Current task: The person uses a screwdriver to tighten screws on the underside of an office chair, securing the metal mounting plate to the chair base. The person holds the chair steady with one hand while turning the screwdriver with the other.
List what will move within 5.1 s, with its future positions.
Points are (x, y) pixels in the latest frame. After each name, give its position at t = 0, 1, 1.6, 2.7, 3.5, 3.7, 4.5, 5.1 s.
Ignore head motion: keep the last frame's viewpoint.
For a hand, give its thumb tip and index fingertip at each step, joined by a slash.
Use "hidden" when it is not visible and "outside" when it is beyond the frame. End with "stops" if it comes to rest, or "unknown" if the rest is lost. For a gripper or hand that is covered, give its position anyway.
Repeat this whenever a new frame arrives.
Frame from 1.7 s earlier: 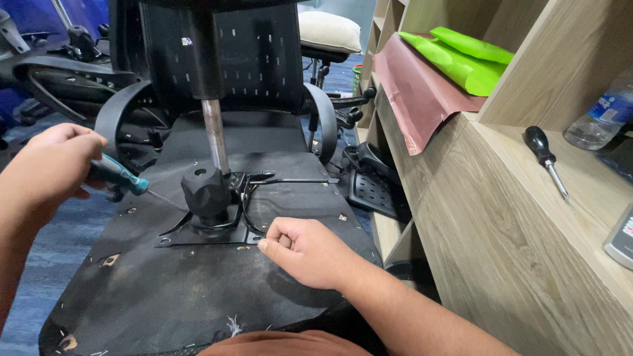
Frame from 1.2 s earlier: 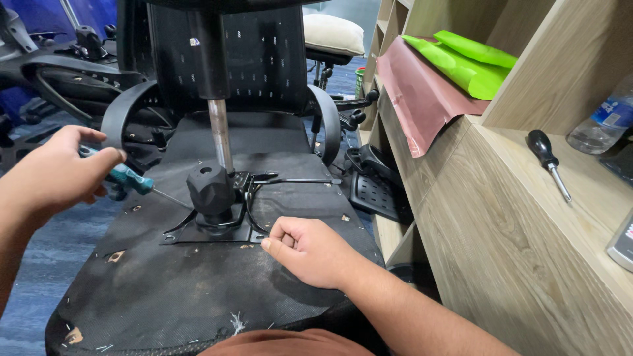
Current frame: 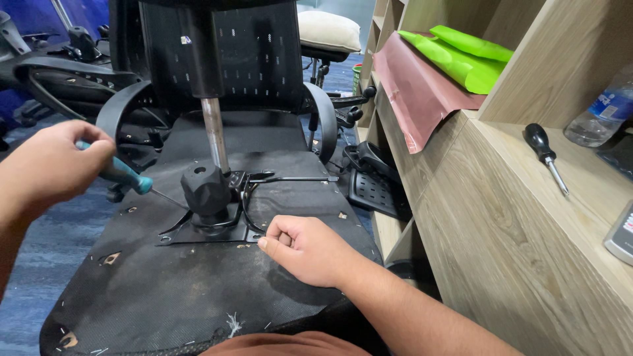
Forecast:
left hand: (109, 150)/(106, 149) (100, 136)/(107, 133) (106, 140)/(92, 148) (114, 141)/(106, 139) (114, 155)/(110, 143) (123, 137)/(118, 139) (110, 149)/(102, 160) (118, 151)/(102, 122)

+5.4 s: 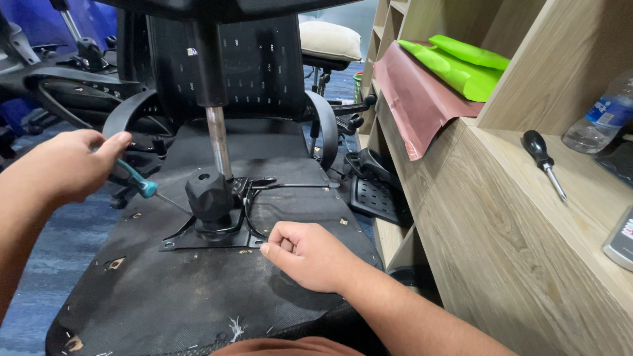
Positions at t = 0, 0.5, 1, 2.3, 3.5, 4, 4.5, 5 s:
teal-handled screwdriver: (141, 184) (141, 186) (145, 184) (157, 173) (154, 173) (151, 178) stops
left hand: (118, 149)/(100, 154) (128, 150)/(103, 161) (131, 144)/(111, 156) (128, 109)/(139, 120) (137, 134)/(114, 140) (136, 139)/(111, 156) (137, 141)/(109, 143) (136, 137)/(109, 158)

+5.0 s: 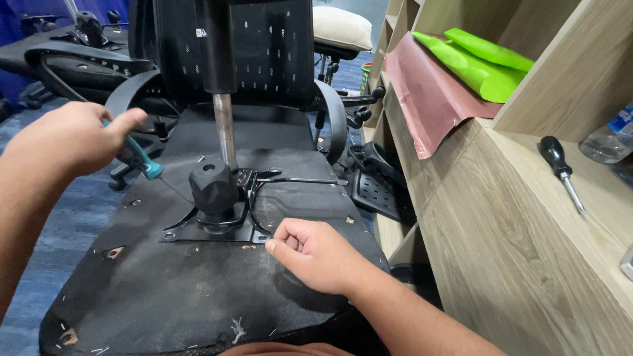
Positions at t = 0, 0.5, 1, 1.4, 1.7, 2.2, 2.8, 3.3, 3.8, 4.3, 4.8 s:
left hand: (135, 122)/(106, 143) (128, 135)/(111, 145) (130, 128)/(129, 128) (130, 115)/(126, 117) (143, 122)/(118, 129) (142, 123)/(123, 126) (137, 125)/(131, 132) (139, 111)/(138, 121) (136, 121)/(138, 127) (131, 123)/(126, 137) (123, 133)/(126, 147)
right hand: (269, 249)/(278, 256) (270, 248)/(279, 256) (270, 247)/(279, 255) (270, 246)/(279, 255) (269, 247)/(278, 255) (270, 246)/(280, 255) (269, 248)/(279, 255) (271, 243)/(280, 250) (272, 241)/(281, 250) (270, 235)/(281, 241) (271, 220)/(280, 227)

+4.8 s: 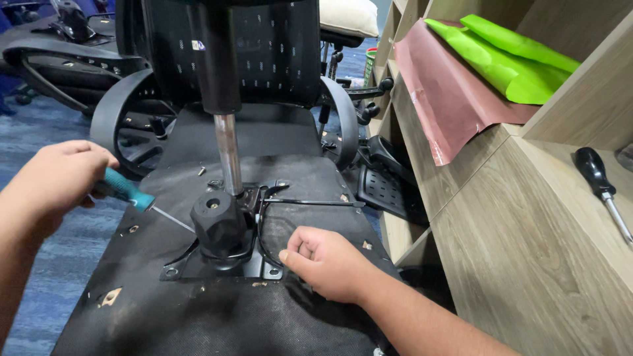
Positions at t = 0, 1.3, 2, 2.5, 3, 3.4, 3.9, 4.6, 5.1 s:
teal-handled screwdriver: (137, 198) (141, 193) (142, 194) (145, 189) (146, 188) (151, 186) (149, 187) (150, 187) (147, 192)
left hand: (110, 157)/(116, 169) (110, 141)/(123, 154) (125, 155)/(113, 164) (134, 142)/(117, 154) (129, 145)/(121, 158) (136, 136)/(132, 149) (122, 140)/(136, 146) (137, 143)/(125, 152) (127, 148)/(120, 159)

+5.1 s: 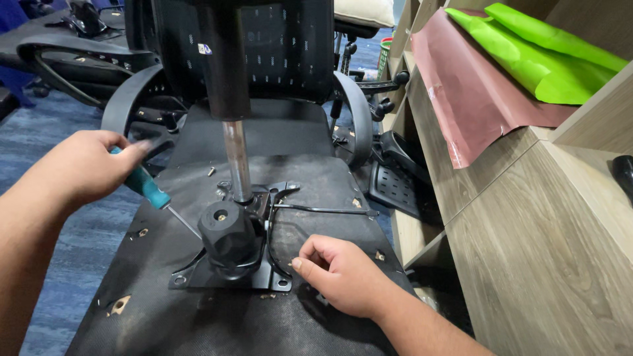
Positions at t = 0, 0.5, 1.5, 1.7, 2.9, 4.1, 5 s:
teal-handled screwdriver: (155, 196) (154, 195) (157, 200) (156, 199) (131, 210) (210, 222) (422, 219)
black office chair seat with mounting plate and wheeled base: (236, 281) (236, 281) (236, 281) (236, 281) (236, 281) (236, 281) (252, 282)
left hand: (136, 152)/(129, 162) (143, 157)/(132, 165) (154, 153)/(134, 170) (153, 162)/(137, 162) (108, 176)/(80, 162) (222, 251)/(184, 180) (173, 277)/(138, 275)
right hand: (296, 266)/(303, 272) (295, 267)/(302, 272) (288, 270)/(299, 273) (288, 271)/(299, 274) (302, 265)/(313, 269) (239, 213)/(249, 189) (394, 227)/(398, 228)

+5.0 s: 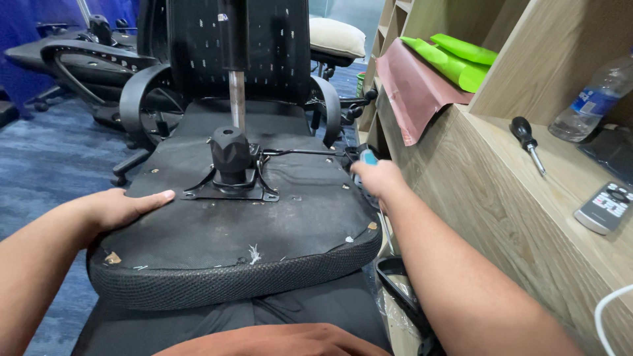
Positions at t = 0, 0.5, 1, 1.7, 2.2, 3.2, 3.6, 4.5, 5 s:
teal-handled screwdriver: (372, 164) (364, 185) (372, 193) (329, 158) (325, 167) (324, 160) stops
black office chair seat with mounting plate and wheeled base: (237, 201) (230, 205) (232, 214) stops
left hand: (173, 196)/(139, 207) (161, 200)/(128, 220) (156, 210)/(113, 235) (161, 213)/(122, 198) (285, 210)/(289, 174) (285, 202)/(294, 192) (286, 201)/(291, 194) (284, 200)/(285, 198) (285, 200)/(284, 198)
right hand: (351, 169)/(355, 176) (344, 193)/(350, 188) (354, 205)/(359, 202) (346, 112)/(341, 130) (328, 129)/(343, 137) (334, 128)/(359, 123) (348, 135)/(357, 122) (340, 133)/(358, 122) (335, 133)/(355, 128)

